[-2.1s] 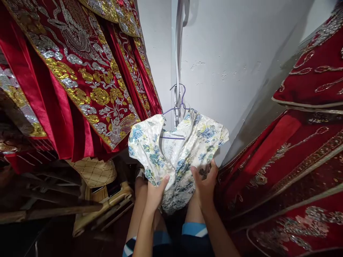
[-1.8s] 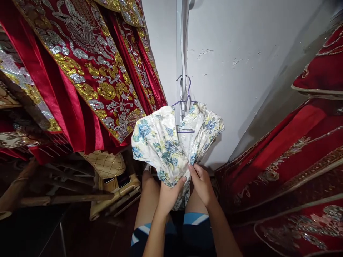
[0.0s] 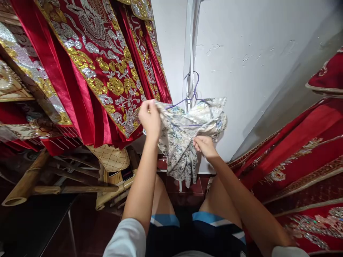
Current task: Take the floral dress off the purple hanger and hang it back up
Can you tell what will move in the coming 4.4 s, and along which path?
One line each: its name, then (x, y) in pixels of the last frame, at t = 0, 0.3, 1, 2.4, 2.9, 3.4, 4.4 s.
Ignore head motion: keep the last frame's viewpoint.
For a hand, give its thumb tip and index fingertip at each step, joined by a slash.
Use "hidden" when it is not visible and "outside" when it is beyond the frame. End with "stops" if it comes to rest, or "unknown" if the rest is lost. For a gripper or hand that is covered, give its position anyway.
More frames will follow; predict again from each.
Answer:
white floral dress: (185, 139) (198, 139) (197, 169) (193, 138) (197, 138) (203, 138) (194, 143)
purple wire hanger: (192, 107) (192, 107) (192, 107) (192, 107) (197, 100) stops
left hand: (152, 102)/(156, 106) (158, 131)/(159, 130) (201, 140)/(196, 124) (155, 115)/(156, 114) (158, 117)/(164, 107) (160, 120)/(162, 122) (178, 92)/(182, 90)
right hand: (192, 137)/(194, 145) (193, 150)/(193, 158) (202, 145)/(200, 150) (225, 118)/(223, 117) unknown

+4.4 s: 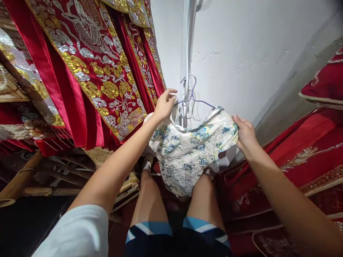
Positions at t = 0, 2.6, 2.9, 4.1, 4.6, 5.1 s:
white floral dress: (189, 148) (176, 150) (177, 148) (183, 141) (191, 152) (193, 192)
purple wire hanger: (192, 106) (182, 110) stops
left hand: (174, 96)/(178, 94) (167, 168)/(160, 165) (181, 177)/(180, 172) (152, 101)/(156, 106) (159, 149)/(159, 153) (201, 167)/(207, 173)

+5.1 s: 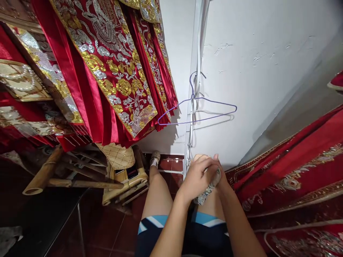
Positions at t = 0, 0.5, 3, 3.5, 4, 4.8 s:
white floral dress: (206, 187) (200, 170) (200, 130) (200, 138) (200, 146) (193, 143)
purple wire hanger: (195, 107) (195, 107) (191, 81) (204, 91) (216, 99) (202, 108)
left hand: (215, 163)/(220, 169) (180, 170)/(170, 175) (154, 118)/(153, 114) unknown

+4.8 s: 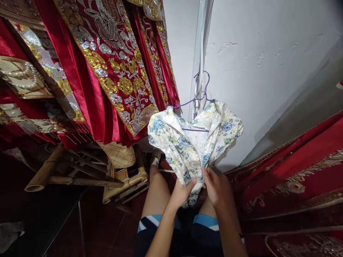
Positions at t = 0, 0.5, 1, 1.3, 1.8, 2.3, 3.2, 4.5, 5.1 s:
white floral dress: (194, 144) (203, 146) (200, 141) (203, 141) (205, 138) (191, 141) (201, 139) (200, 183) (182, 159)
left hand: (197, 180)/(193, 168) (188, 177)/(179, 167) (202, 174)/(203, 168) (208, 176)/(210, 180) (213, 177)/(215, 178) (199, 181)/(200, 183) (208, 115)/(208, 119) (203, 159)/(205, 161) (166, 158)/(167, 162)
right hand: (202, 169)/(205, 181) (203, 174)/(206, 188) (207, 175)/(210, 188) (213, 176)/(215, 188) (219, 173)/(223, 184) (211, 108)/(215, 116) (204, 121)/(208, 130) unknown

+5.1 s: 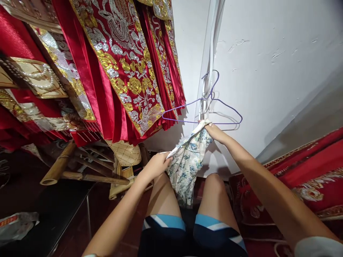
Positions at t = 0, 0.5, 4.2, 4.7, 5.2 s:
white floral dress: (189, 158) (193, 156) hidden (203, 144) (194, 147)
purple wire hanger: (206, 107) (222, 112) hidden hidden (203, 108)
left hand: (173, 158)/(174, 162) (172, 125)/(179, 125) unknown
right hand: (201, 124)/(200, 127) (219, 132)/(225, 139) (205, 205)/(198, 181) (219, 178)/(214, 179) (203, 163)/(205, 177)

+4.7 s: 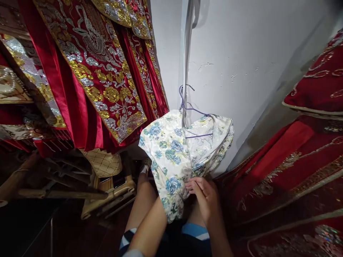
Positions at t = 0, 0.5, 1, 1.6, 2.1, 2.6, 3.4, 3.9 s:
white floral dress: (180, 151) (173, 154) (179, 144) (185, 150) (180, 149) (180, 151) (175, 196) (173, 163)
right hand: (192, 183)/(190, 184) (179, 169)/(182, 183) (176, 169)/(175, 175) (184, 121)/(182, 126) (184, 137)/(182, 142) (183, 168)/(181, 174) (183, 181)/(183, 185) (191, 137)/(191, 133)

